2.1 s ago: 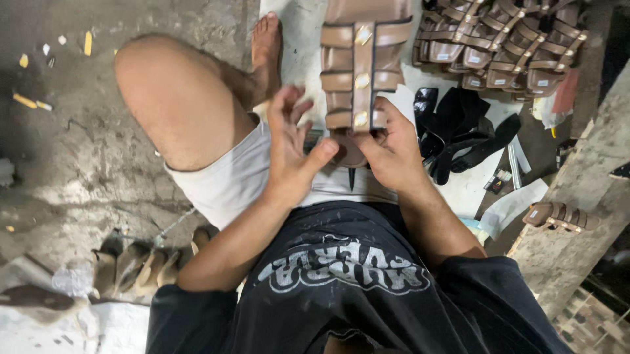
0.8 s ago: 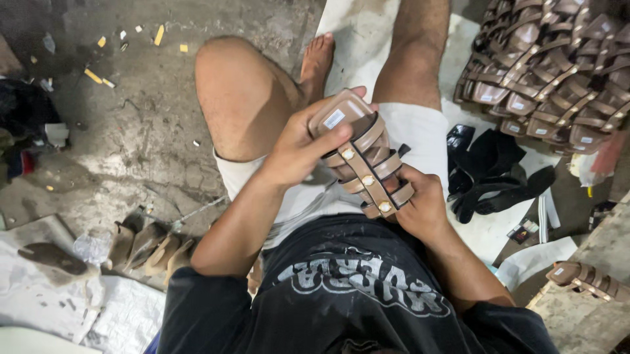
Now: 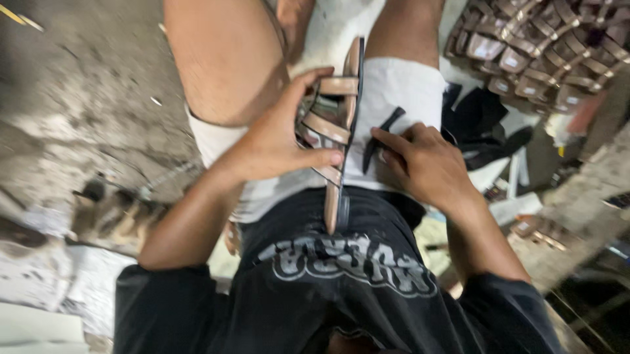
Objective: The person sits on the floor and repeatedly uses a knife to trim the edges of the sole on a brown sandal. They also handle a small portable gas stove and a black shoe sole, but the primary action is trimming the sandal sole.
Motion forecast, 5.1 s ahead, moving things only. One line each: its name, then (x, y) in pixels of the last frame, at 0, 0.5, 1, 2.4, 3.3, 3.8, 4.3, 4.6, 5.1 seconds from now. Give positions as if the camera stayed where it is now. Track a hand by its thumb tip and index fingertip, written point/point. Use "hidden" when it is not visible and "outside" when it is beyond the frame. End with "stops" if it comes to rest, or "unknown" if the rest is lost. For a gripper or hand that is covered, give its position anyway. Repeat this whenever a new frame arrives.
brown strappy sandal with gold studs: (340, 133) (319, 127) (321, 127) (321, 127) (316, 145) (322, 144) (339, 151) (340, 159) (363, 161)
black-handled trimming knife: (379, 140) (425, 169) (386, 193) (398, 160) (405, 130) (412, 139) (451, 146) (449, 160) (493, 184)
left hand: (341, 161)/(328, 63) (324, 186)/(298, 71) (327, 186)/(299, 75) (324, 169)/(310, 84) (326, 128)/(310, 57) (327, 124)/(324, 57) (347, 151)/(352, 82) (347, 141)/(364, 103) (373, 172)/(389, 110)
right hand: (386, 156)/(375, 127) (391, 165)/(401, 150) (351, 189)/(358, 177) (355, 164)/(360, 147) (359, 142)/(363, 124) (363, 142)/(370, 123) (388, 162)/(390, 144) (388, 162)/(398, 139) (424, 187)/(433, 162)

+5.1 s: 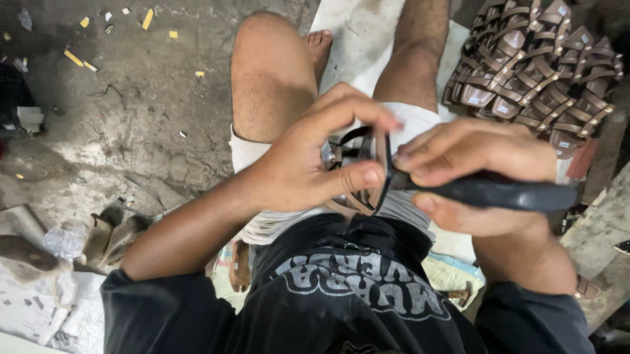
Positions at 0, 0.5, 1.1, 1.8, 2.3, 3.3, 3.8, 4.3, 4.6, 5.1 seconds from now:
brown strappy sandal with gold studs: (366, 172) (352, 190) (352, 179) (353, 159) (357, 158) (361, 158) (371, 157) (365, 160) (372, 166) (366, 176)
black-handled trimming knife: (482, 191) (418, 216) (427, 208) (412, 219) (420, 216) (422, 215) (437, 211) (427, 223) (434, 226) (436, 208)
left hand: (375, 181)/(388, 129) (359, 216)/(382, 167) (367, 217)/(383, 186) (355, 203)/(355, 107) (363, 224)/(365, 124) (363, 215)/(371, 137) (359, 215)/(367, 119) (349, 213)/(355, 93) (363, 224)/(367, 99) (360, 194)/(372, 101)
right hand: (422, 197)/(429, 174) (385, 220)/(390, 207) (388, 218)/(388, 202) (379, 228)/(380, 205) (381, 223)/(381, 213) (389, 224)/(389, 211) (401, 228)/(401, 216) (398, 235)/(397, 223) (393, 236)/(397, 224) (396, 217)/(398, 203)

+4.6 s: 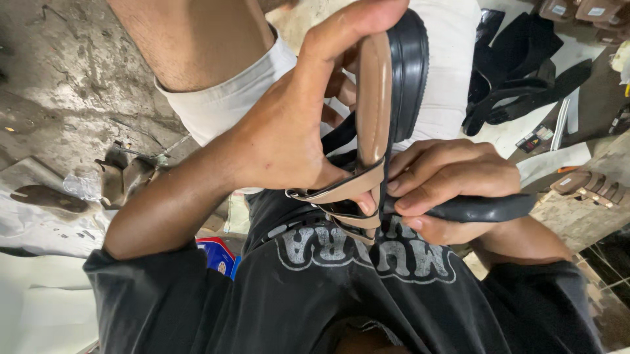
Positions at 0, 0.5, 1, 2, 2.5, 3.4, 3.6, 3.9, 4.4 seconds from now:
brown strappy sandal with gold studs: (370, 133) (365, 141) (366, 137) (371, 130) (377, 95) (401, 75) (388, 71) (349, 79) (344, 85)
black-handled trimming knife: (461, 207) (464, 181) (476, 159) (432, 133) (438, 137) hidden hidden hidden hidden
left hand: (363, 207)/(352, 28) (359, 166)/(368, 25) (364, 144)/(376, 22) (358, 123)/outside (381, 78)/outside (390, 108)/(332, 18) (389, 101)/(313, 22) (365, 102)/(260, 19) (356, 126)/(241, 9)
right hand: (405, 218)/(409, 204) (409, 193)/(411, 175) (419, 173)/(421, 156) (420, 144)/(416, 95) (364, 221)/(384, 164) (395, 155)/(434, 103) (396, 136)/(410, 109) (388, 148)/(403, 115) (383, 163)/(401, 139)

